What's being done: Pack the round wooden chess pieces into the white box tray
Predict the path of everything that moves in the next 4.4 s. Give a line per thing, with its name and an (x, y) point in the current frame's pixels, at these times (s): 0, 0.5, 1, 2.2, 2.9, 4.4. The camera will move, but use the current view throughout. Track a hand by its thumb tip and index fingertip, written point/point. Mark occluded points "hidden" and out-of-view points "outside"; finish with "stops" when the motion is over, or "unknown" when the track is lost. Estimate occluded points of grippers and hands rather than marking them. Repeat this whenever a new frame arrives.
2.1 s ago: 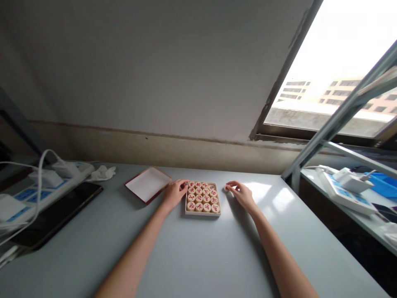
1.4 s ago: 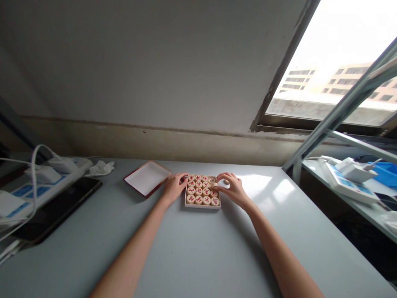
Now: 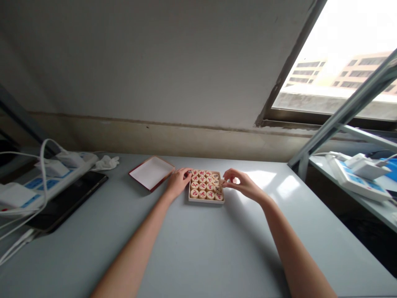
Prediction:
round wooden chess piece, red character: (222, 183) (235, 187) hidden hidden hidden hidden
round wooden chess piece, red character: (219, 196) (219, 196) (220, 193) hidden (265, 193) (265, 193)
round wooden chess piece, red character: (208, 174) (208, 174) (208, 174) (208, 174) (213, 179) (245, 177)
right hand: (223, 183)/(225, 181) (233, 184)/(233, 182) (223, 193)/(223, 190) (253, 176)/(244, 166) (217, 183)/(212, 178) (243, 179)/(237, 177)

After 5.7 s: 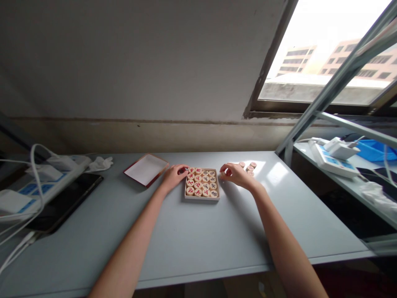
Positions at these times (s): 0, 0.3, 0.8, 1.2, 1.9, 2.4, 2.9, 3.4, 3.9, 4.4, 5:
round wooden chess piece, red character: (223, 175) (224, 171) (235, 172) hidden hidden hidden hidden hidden hidden hidden hidden
round wooden chess piece, red character: (206, 192) (206, 192) (206, 192) (206, 192) (237, 171) (242, 175) hidden hidden hidden hidden hidden
right hand: (223, 176)/(221, 174) (223, 170)/(220, 170) (236, 170)/(233, 172) (215, 188)/(210, 184) (237, 173)/(234, 175) (203, 177)/(197, 173) (234, 166)/(230, 167) (205, 184)/(198, 184) (218, 173)/(213, 171) (212, 188)/(204, 181) (224, 175)/(220, 174)

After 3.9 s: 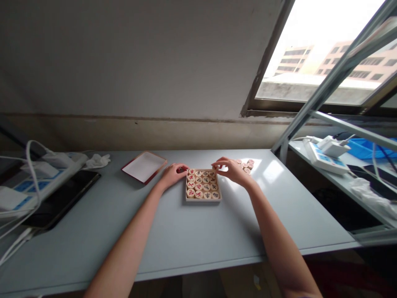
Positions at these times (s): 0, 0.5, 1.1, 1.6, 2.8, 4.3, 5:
right hand: (215, 170)/(211, 168) (209, 184)/(201, 178) (221, 172)/(218, 171) (213, 181)/(208, 177) (211, 172)/(205, 167) (196, 180)/(194, 176) (213, 178)/(208, 175)

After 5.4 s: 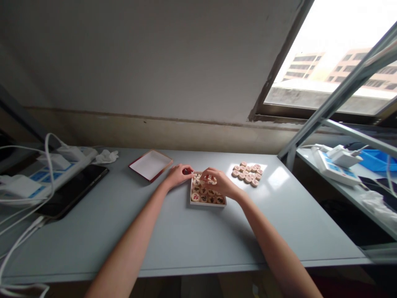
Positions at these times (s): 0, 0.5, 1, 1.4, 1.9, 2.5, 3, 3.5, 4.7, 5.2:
round wooden chess piece, red character: (195, 197) (195, 197) (208, 180) (237, 172) hidden hidden hidden hidden hidden hidden
round wooden chess piece, black character: hidden (217, 178) (217, 178) (217, 178) (217, 179) (219, 172) (229, 169) hidden hidden hidden
round wooden chess piece, black character: hidden (217, 186) (217, 186) (217, 186) (217, 186) (217, 186) (217, 186) (214, 183) (233, 171) hidden
right hand: (204, 183)/(202, 180) (226, 175)/(222, 176) (208, 186)/(205, 183) (232, 176)/(231, 174) (217, 181)/(215, 178) (216, 172)/(216, 170) (228, 168)/(225, 167) (213, 184)/(212, 183) (231, 169)/(230, 172) (214, 193)/(213, 190)

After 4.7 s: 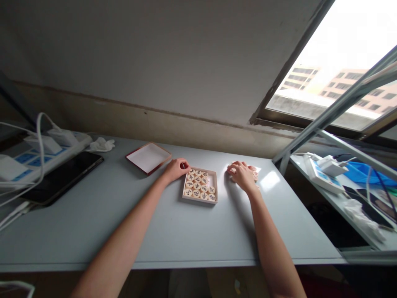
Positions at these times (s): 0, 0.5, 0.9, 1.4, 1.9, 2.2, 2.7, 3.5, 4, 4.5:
round wooden chess piece, black character: (212, 190) (211, 189) (220, 176) (227, 179) hidden hidden hidden hidden hidden hidden
round wooden chess piece, black character: (212, 197) (212, 197) (212, 197) (212, 197) (212, 197) (213, 196) (228, 181) (247, 181) hidden hidden
right hand: (228, 169)/(227, 171) (211, 190)/(210, 188) (218, 178)/(218, 176) (226, 178)/(226, 177) (215, 191)/(213, 190) (211, 199)/(209, 196) (224, 183)/(224, 181) (242, 180)/(245, 179) (235, 171)/(236, 171) (226, 168)/(221, 161)

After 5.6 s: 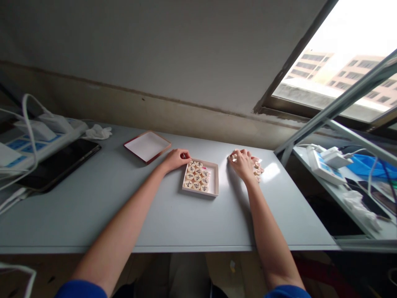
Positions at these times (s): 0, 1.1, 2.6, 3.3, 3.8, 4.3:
right hand: (230, 157)/(231, 155) (218, 172)/(214, 163) (228, 170)/(228, 166) (207, 168)/(201, 163) (220, 158)/(218, 153) (204, 174)/(198, 168)

